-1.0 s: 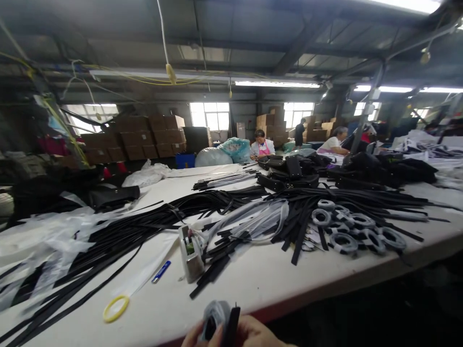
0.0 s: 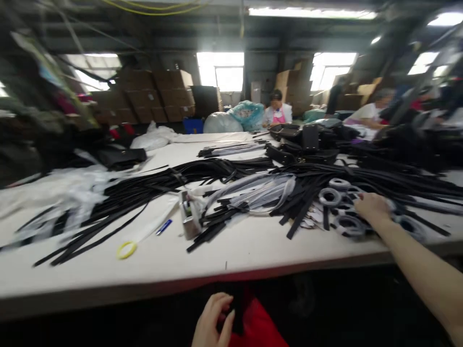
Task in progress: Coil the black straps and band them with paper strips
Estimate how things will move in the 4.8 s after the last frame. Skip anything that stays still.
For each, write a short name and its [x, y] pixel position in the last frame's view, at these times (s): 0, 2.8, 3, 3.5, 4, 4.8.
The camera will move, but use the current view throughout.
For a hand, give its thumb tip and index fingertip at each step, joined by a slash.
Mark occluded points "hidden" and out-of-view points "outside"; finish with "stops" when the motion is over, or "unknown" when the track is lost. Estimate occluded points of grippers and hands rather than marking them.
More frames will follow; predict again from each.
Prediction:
black strap in clear plastic sleeve: hidden [252, 329] [256, 335] [246, 312] [273, 303] [252, 290]
left hand: [232, 313]/[234, 305] [220, 338]/outside [242, 343]/outside [192, 335]/outside [257, 322]/[259, 320] [247, 269]/[252, 290]
right hand: [351, 200]/[353, 202] [320, 337]/[307, 294] outside/[260, 323] [268, 313]/[262, 313] [276, 303]/[278, 345] [246, 340]/[246, 346]

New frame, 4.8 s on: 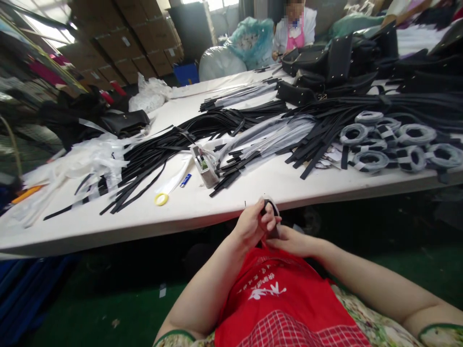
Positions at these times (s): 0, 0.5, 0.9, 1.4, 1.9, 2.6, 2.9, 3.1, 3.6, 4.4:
black strap in clear plastic sleeve: [271, 214] [296, 205] [291, 207] [292, 209] [264, 179] [286, 204] [272, 210] [269, 207] [268, 204] [265, 211]
left hand: [266, 199]/[272, 214] [286, 206]/[291, 229] [290, 205]/[283, 213] [285, 201]/[276, 223] [248, 165]/[265, 175] [293, 213]/[282, 224] [269, 193]/[280, 208] [262, 190]/[276, 203] [256, 187]/[270, 193] [267, 205]/[258, 219]
right hand: [268, 243]/[268, 247] [289, 210]/[283, 199] [299, 217]/[295, 224] [305, 217]/[290, 207] [291, 201]/[284, 199] [290, 192]/[291, 197] [278, 203]/[268, 205] [275, 203]/[267, 207] [267, 213]/[263, 205] [270, 209]/[276, 217]

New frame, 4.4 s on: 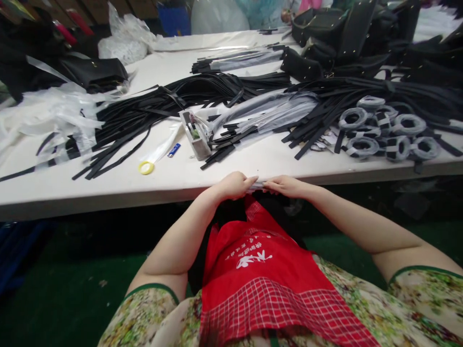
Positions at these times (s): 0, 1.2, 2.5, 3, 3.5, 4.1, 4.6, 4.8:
black strap in clear plastic sleeve: [258, 185] [245, 184] [256, 230] stops
white paper strip: hidden hidden hidden [328, 146] [327, 149] [274, 220] [264, 217] [261, 222]
left hand: [260, 180]/[250, 192] [230, 173]/[239, 178] [256, 212]/[258, 221] [256, 208]/[259, 217] [251, 208]/[257, 215] stops
right hand: [263, 184]/[267, 192] [251, 179]/[248, 190] [306, 159]/[303, 163] [332, 151]/[329, 151] [333, 157]/[331, 157] [280, 213]/[272, 215] [275, 218]/[267, 213] [272, 221]/[264, 216]

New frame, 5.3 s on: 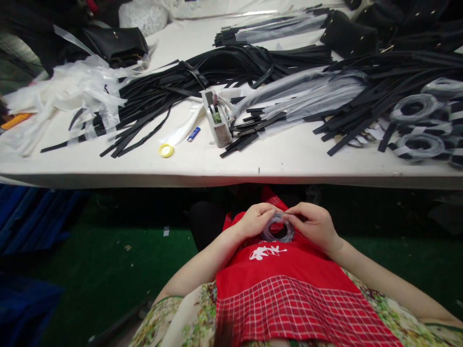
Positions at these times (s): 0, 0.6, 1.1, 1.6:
white paper strip: [282, 215] [283, 217] [281, 217] [279, 226]
left hand: [278, 212]/[283, 216] [284, 220]/[287, 223] [280, 218]/[279, 226] [281, 227]/[282, 228]
right hand: [285, 217]/[284, 217] [278, 216]/[275, 213] [284, 211]/[280, 214] [280, 211]/[279, 217]

